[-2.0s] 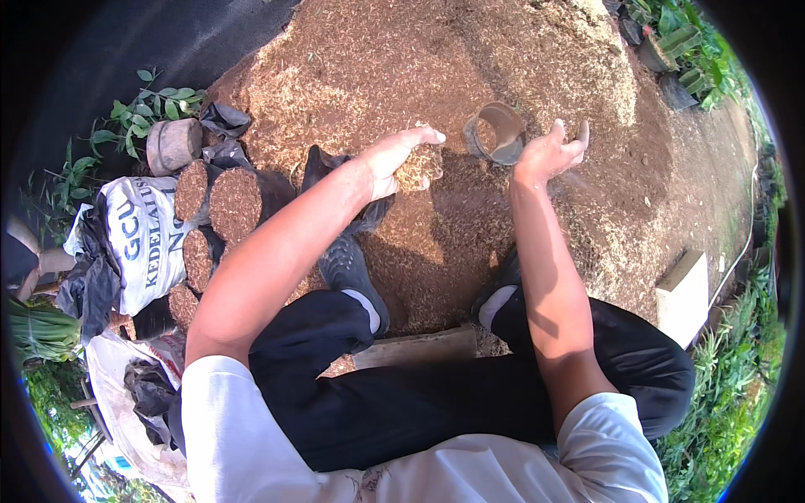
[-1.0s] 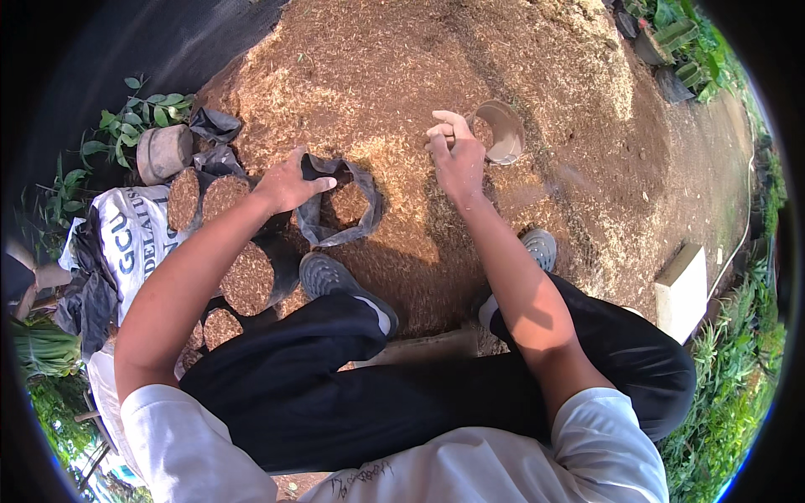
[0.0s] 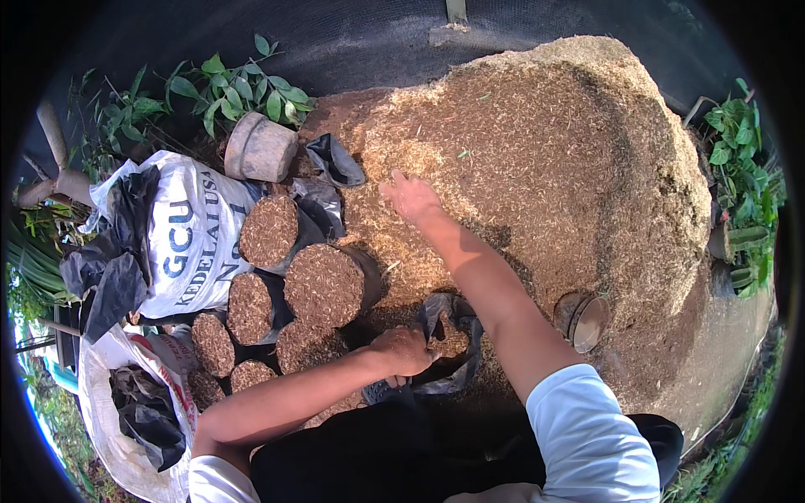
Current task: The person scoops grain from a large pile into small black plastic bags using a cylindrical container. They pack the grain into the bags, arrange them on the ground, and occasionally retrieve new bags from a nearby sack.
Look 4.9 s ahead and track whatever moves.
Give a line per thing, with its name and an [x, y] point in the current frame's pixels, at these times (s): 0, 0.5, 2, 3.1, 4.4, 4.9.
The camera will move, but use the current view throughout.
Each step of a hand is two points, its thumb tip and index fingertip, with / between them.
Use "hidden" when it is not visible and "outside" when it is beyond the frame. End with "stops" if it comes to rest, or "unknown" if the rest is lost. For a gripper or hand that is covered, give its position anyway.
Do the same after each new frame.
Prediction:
open black plastic planting bag: [448, 342] [454, 332] [408, 194] [394, 202] stops
left hand: [437, 353]/[415, 339] [418, 318]/[414, 324] [374, 157]/[379, 165] [422, 296]/[407, 278] [465, 303]/[443, 302] [464, 242]/[437, 225]
right hand: [386, 207]/[387, 179] [480, 244]/[490, 230] [516, 252]/[527, 240] [485, 357]/[534, 333] [469, 342]/[494, 316] [526, 278]/[561, 256]

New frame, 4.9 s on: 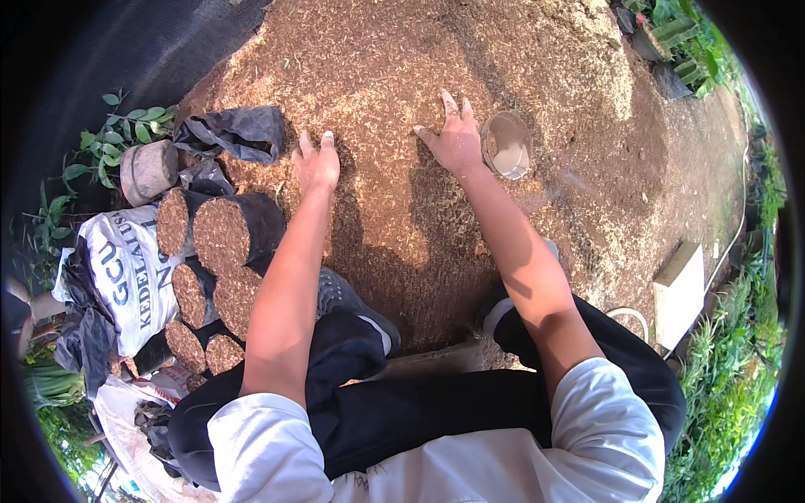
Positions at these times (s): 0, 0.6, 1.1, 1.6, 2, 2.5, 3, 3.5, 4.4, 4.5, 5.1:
left hand: [331, 133]/[307, 135] [329, 134]/[315, 129] [346, 117]/[352, 122] [285, 93]/[285, 82] [220, 109]/[220, 101] [248, 115]/[253, 119] [219, 84]/[230, 91] [260, 29]/[275, 36] [249, 79]/[250, 87] [249, 91]/[254, 100] [241, 77]/[259, 93]
right hand: [418, 135]/[443, 98] [423, 184]/[454, 146] [422, 143]/[431, 118] [398, 107]/[403, 88] [271, 72]/[268, 52] [246, 123]/[255, 87] [236, 113]/[268, 73] [291, 61]/[323, 40] [270, 68]/[277, 61] [245, 87]/[251, 82] [248, 95]/[264, 89]

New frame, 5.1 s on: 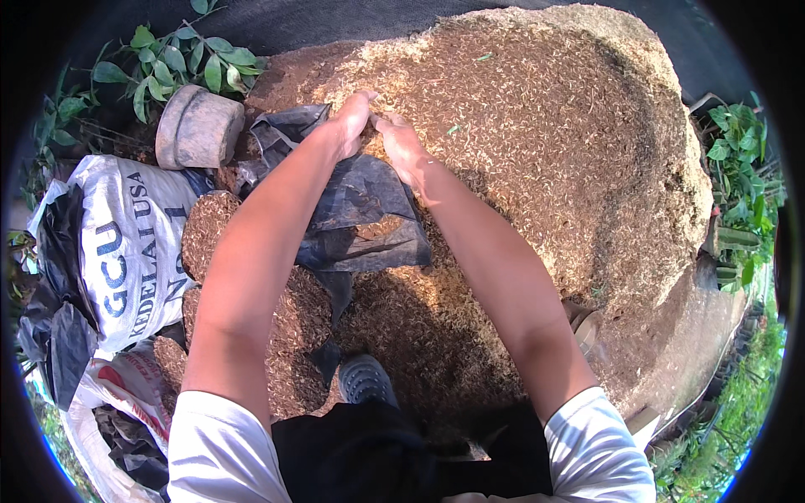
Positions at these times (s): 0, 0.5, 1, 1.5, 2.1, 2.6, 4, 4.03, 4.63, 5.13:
left hand: [377, 89]/[376, 112] [527, 153]/[524, 174] [502, 257]/[481, 226] [443, 272]/[415, 263] [462, 255]/[436, 229] [460, 237]/[474, 243] [424, 334]/[400, 289] [428, 342]/[402, 298] [418, 304]/[383, 275] [467, 329]/[436, 291]
right hand: [372, 116]/[385, 113] [558, 186]/[525, 178] [482, 294]/[512, 263] [468, 320]/[518, 299] [510, 292]/[545, 261] [489, 310]/[520, 264] [438, 397]/[469, 352] [432, 399]/[459, 356] [479, 360]/[501, 331] [476, 330]/[469, 303]

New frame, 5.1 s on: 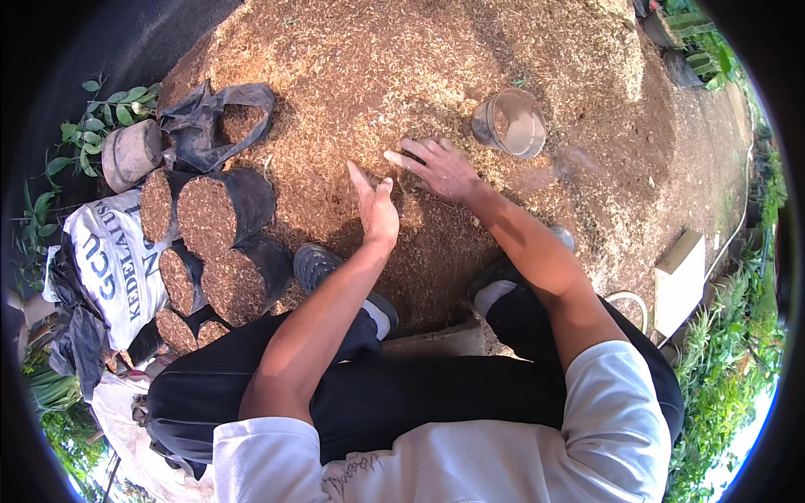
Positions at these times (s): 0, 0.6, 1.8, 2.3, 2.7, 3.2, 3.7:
left hand: [390, 176]/[351, 159] [337, 86]/[335, 87] [346, 93]/[316, 91] [341, 108]/[364, 99] [320, 71]/[289, 71] [351, 88]/[326, 102] [331, 69]/[318, 83]
right hand: [421, 183]/[388, 155] [374, 131]/[410, 72] [402, 99]/[447, 91] [398, 90]/[406, 105] [437, 35]/[467, 31] [404, 79]/[428, 94] [439, 53]/[466, 54]

